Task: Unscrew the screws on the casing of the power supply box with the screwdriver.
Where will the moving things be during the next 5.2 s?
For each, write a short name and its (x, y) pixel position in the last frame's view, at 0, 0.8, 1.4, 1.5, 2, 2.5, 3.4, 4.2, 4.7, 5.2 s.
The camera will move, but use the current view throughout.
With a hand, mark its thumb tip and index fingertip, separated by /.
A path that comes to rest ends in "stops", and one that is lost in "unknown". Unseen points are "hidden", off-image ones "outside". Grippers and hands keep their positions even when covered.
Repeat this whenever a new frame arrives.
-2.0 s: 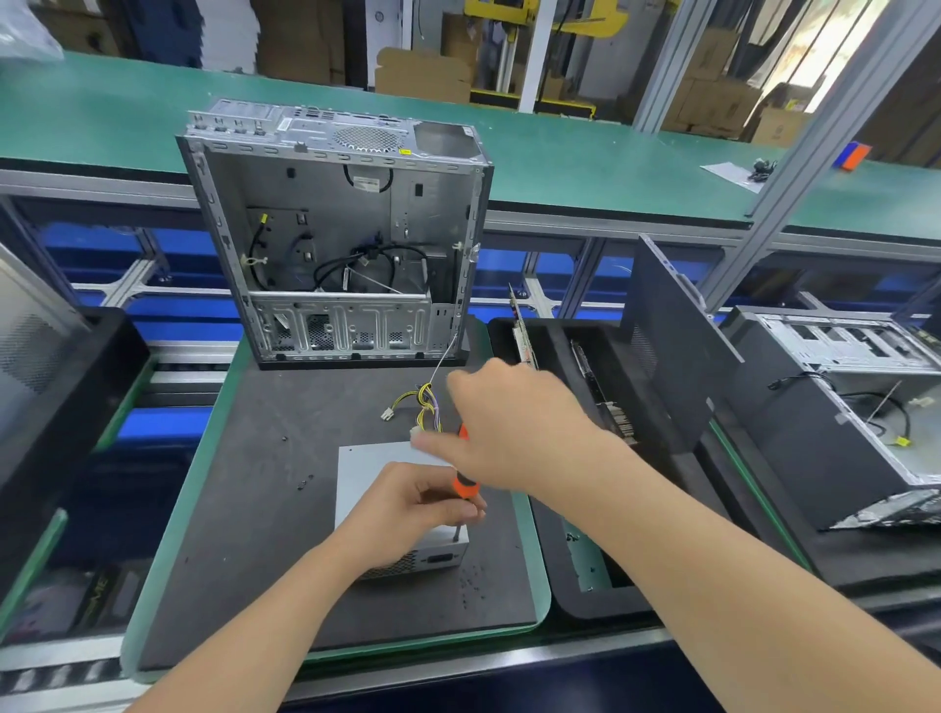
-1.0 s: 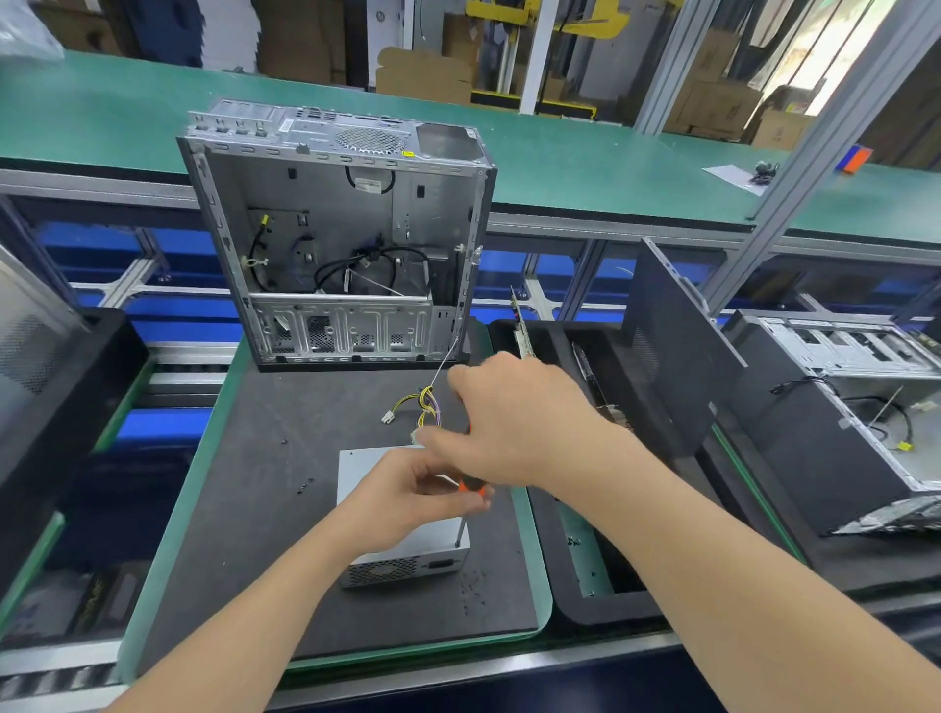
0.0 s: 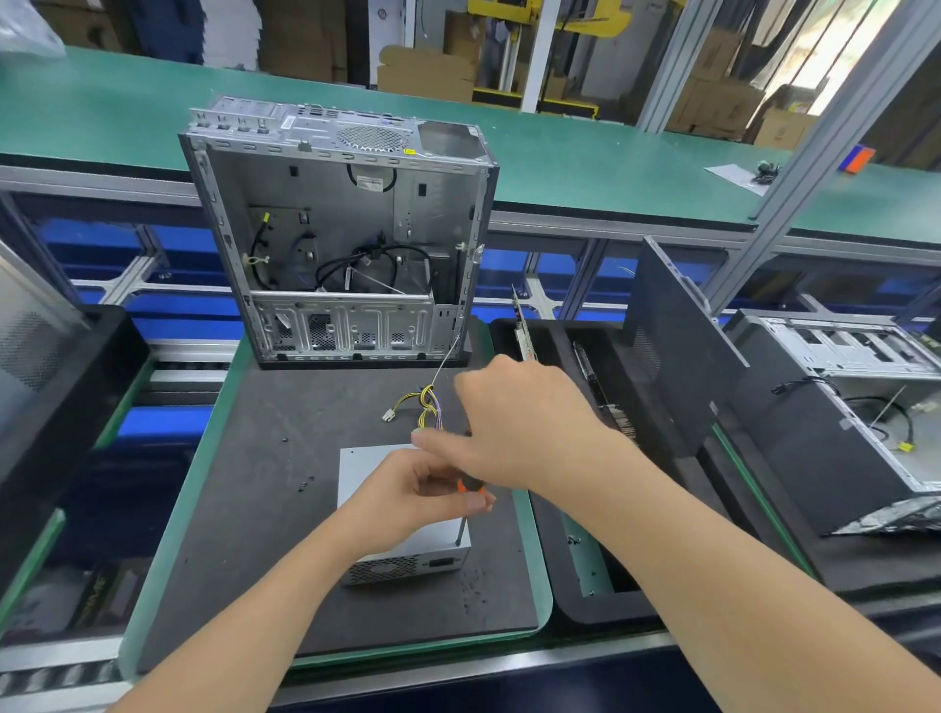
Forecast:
orange and black screwdriver: (469, 485) (468, 476) (467, 486) (472, 486) (472, 475) (389, 417) (420, 419) (475, 431) (476, 459) (480, 470)
small casing screw: (457, 545) (457, 545) (457, 545) (457, 545) (456, 523) (390, 502) (301, 473) hidden hidden hidden
left hand: (486, 496)/(491, 487) (483, 502)/(487, 486) (469, 525)/(479, 501) (459, 545)/(469, 522) (453, 530)/(454, 530) (293, 460)/(295, 464) (292, 478)/(298, 471) (366, 482)/(346, 455) (364, 480)/(353, 486) (364, 483)/(350, 485)
right hand: (419, 430)/(488, 420) (442, 474)/(456, 451) (476, 474)/(461, 471) (480, 473)/(466, 476) (481, 463)/(470, 461) (403, 416)/(410, 405) (432, 419)/(428, 423) (464, 453)/(466, 459) (450, 489)/(450, 491) (450, 487)/(457, 496)

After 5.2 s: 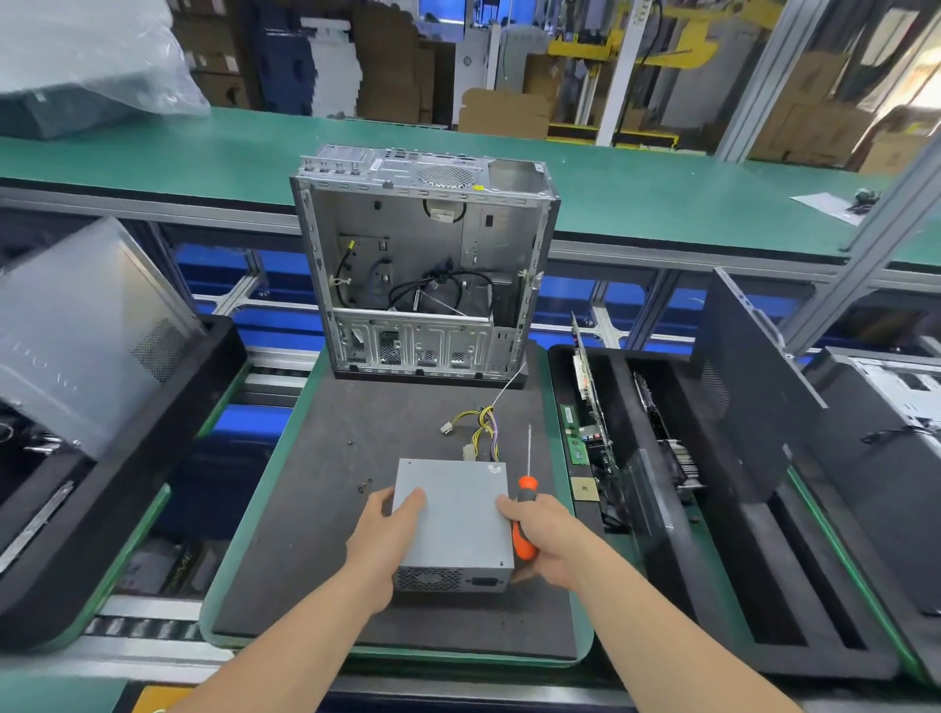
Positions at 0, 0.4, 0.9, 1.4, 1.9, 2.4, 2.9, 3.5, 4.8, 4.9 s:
orange and black screwdriver: (526, 490) (532, 484) (547, 447) (549, 464) (543, 412) (460, 413) (435, 399) (430, 407) (422, 412) (422, 414)
grey power supply box: (451, 523) (453, 519) (470, 498) (477, 509) stops
left hand: (416, 489)/(403, 490) (422, 493)/(415, 507) (423, 454)/(425, 488) (444, 452)/(436, 497) (436, 448)/(436, 463) (410, 432)/(433, 411) (424, 454)/(436, 449) (421, 458)/(435, 455) (450, 489)/(447, 450) (450, 490)/(446, 458)
right hand: (496, 502)/(502, 513) (503, 495)/(510, 505) (510, 455)/(516, 475) (504, 440)/(531, 489) (531, 408)/(558, 448) (455, 414)/(478, 394) (422, 374)/(443, 349) (410, 391)/(427, 358) (395, 398)/(435, 388) (395, 405)/(431, 389)

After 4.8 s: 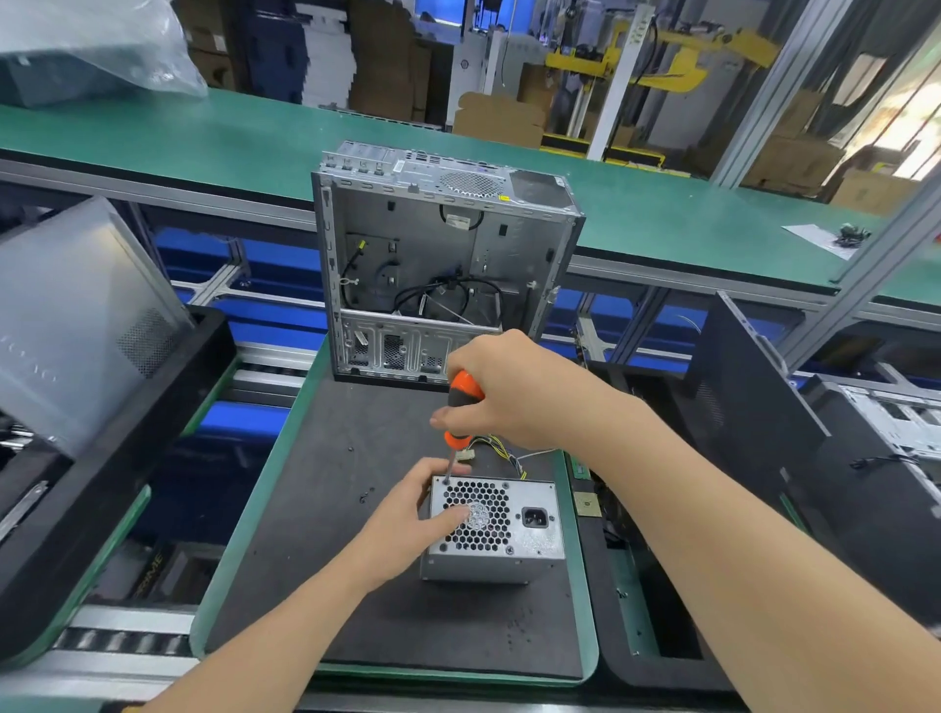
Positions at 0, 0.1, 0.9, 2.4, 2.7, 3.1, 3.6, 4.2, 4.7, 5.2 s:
left hand: (469, 506)/(464, 464) (468, 507)/(462, 472) (447, 472)/(463, 482) (444, 469)/(462, 478) (443, 468)/(471, 467) (441, 467)/(459, 481) (441, 468)/(470, 470) (439, 469)/(456, 486) (436, 483)/(464, 466) (440, 469)/(462, 478)
right hand: (430, 414)/(473, 405) (431, 421)/(467, 406) (470, 425)/(459, 419) (420, 384)/(472, 381) (459, 420)/(452, 408) (437, 409)/(443, 399) (427, 403)/(461, 387) (432, 418)/(435, 403) (453, 412)/(460, 402) (458, 418)/(440, 421)

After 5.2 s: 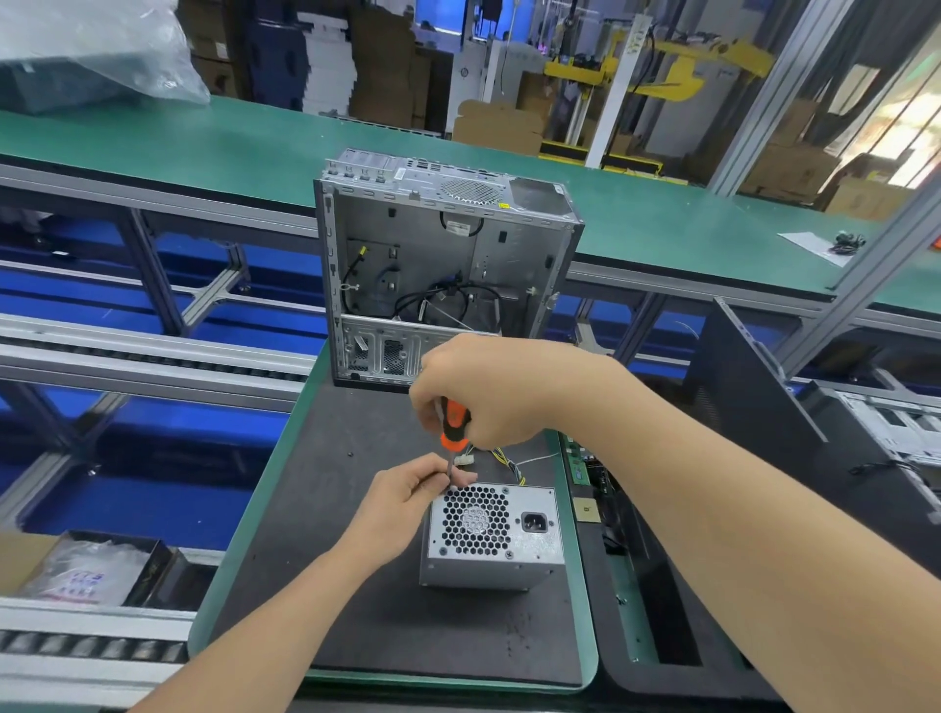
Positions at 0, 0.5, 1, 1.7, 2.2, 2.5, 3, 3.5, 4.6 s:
orange and black screwdriver: (454, 434) (459, 432) (459, 429) (469, 424) (480, 430) (468, 423) (467, 426) (470, 428) (465, 409)
left hand: (439, 475)/(461, 483) (434, 467)/(461, 468) (441, 483)/(463, 480) (450, 485)/(464, 460) (443, 487)/(464, 456) (434, 484)/(452, 451) (437, 483)/(453, 450) (450, 489)/(456, 463) (442, 466)/(459, 451)
right hand: (458, 424)/(441, 426) (432, 408)/(453, 398) (464, 420)/(441, 415) (479, 413)/(464, 410) (482, 419)/(469, 410) (471, 406)/(457, 402) (473, 411)/(459, 406) (476, 416)/(461, 411) (476, 391)/(453, 386)

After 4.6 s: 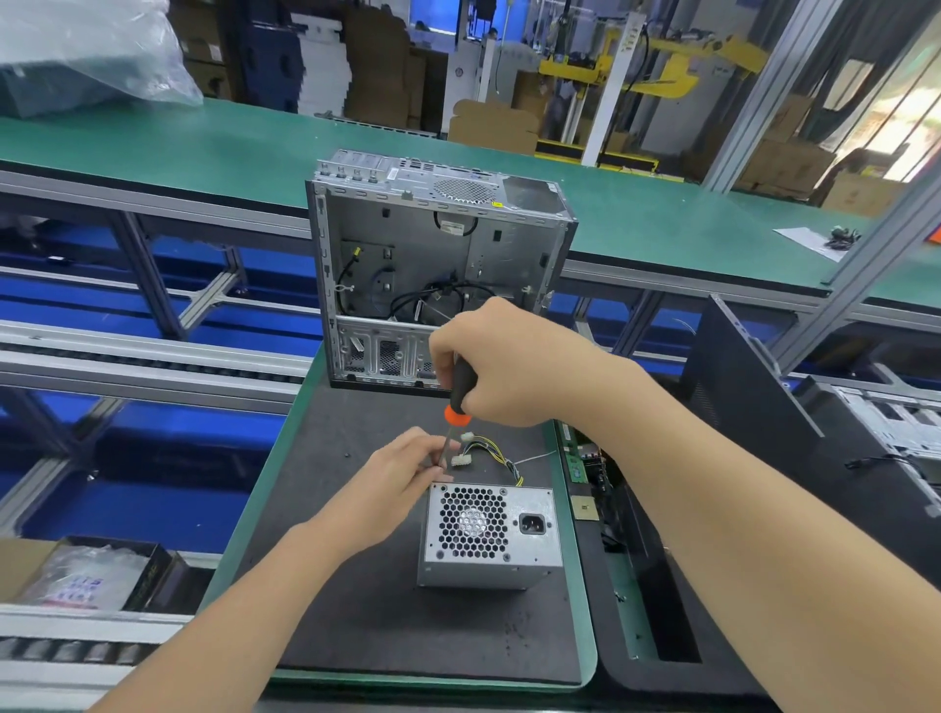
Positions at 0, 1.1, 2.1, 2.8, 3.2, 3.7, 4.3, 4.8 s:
orange and black screwdriver: (459, 409) (438, 431) (552, 437) (541, 432) (533, 439) (529, 441) (528, 436) (521, 430)
small fan screw: (447, 473) (350, 516) hidden hidden hidden hidden hidden hidden
left hand: (438, 466)/(455, 451) (349, 532)/(346, 507) (495, 471)/(515, 479) (489, 468)/(512, 479) (489, 472)/(511, 481) (504, 479)/(516, 483) (500, 474)/(509, 485) (502, 473)/(517, 480)
right hand: (469, 391)/(446, 386) (441, 427)/(443, 411) (547, 413)/(554, 404) (550, 425)/(536, 412) (540, 431)/(526, 418) (500, 393)/(546, 394) (512, 423)/(519, 408) (509, 414)/(539, 401)

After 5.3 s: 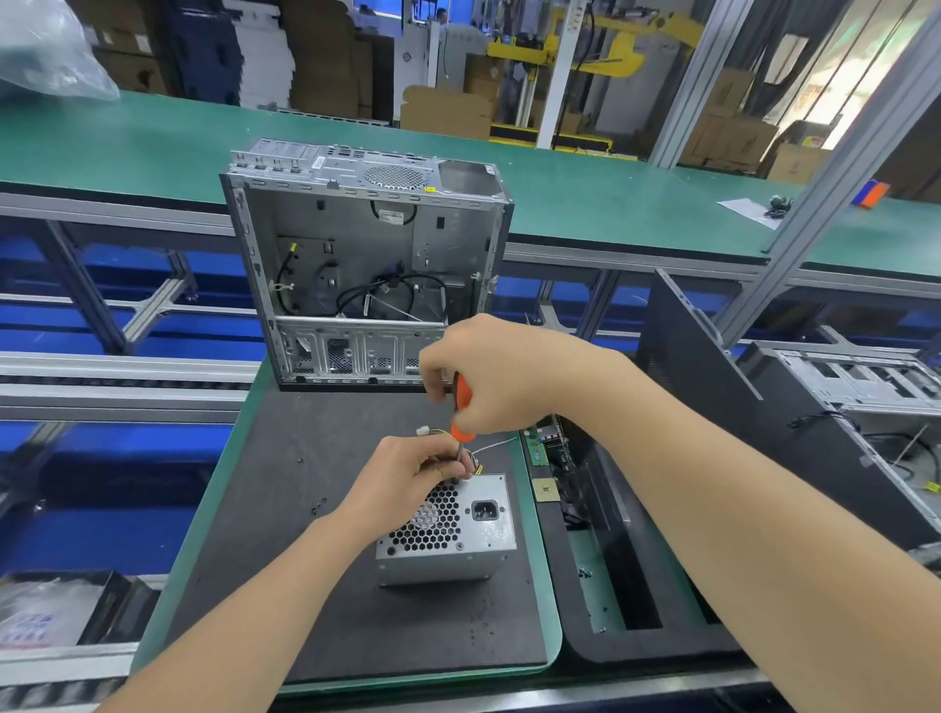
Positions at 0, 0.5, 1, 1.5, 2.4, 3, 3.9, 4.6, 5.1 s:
orange and black screwdriver: (462, 422) (459, 422) (458, 422) (455, 424) (459, 430) (446, 415) hidden (432, 375) (387, 406)
small fan screw: hidden hidden hidden hidden hidden hidden (465, 472) (364, 505) (300, 526)
left hand: (449, 464)/(457, 476) (450, 461)/(466, 465) (447, 464)/(458, 475) (449, 467)/(463, 470) (448, 469)/(455, 476) (448, 472)/(462, 471) (455, 478)/(471, 451) (312, 484)/(305, 464) (300, 545)/(295, 517)
right hand: (454, 411)/(447, 400) (455, 408)/(457, 395) (397, 368)/(474, 366) (465, 408)/(454, 420) (408, 384)/(465, 373) (448, 413)/(437, 415) (466, 379)/(465, 359) (431, 388)/(431, 371) (380, 412)/(381, 396)

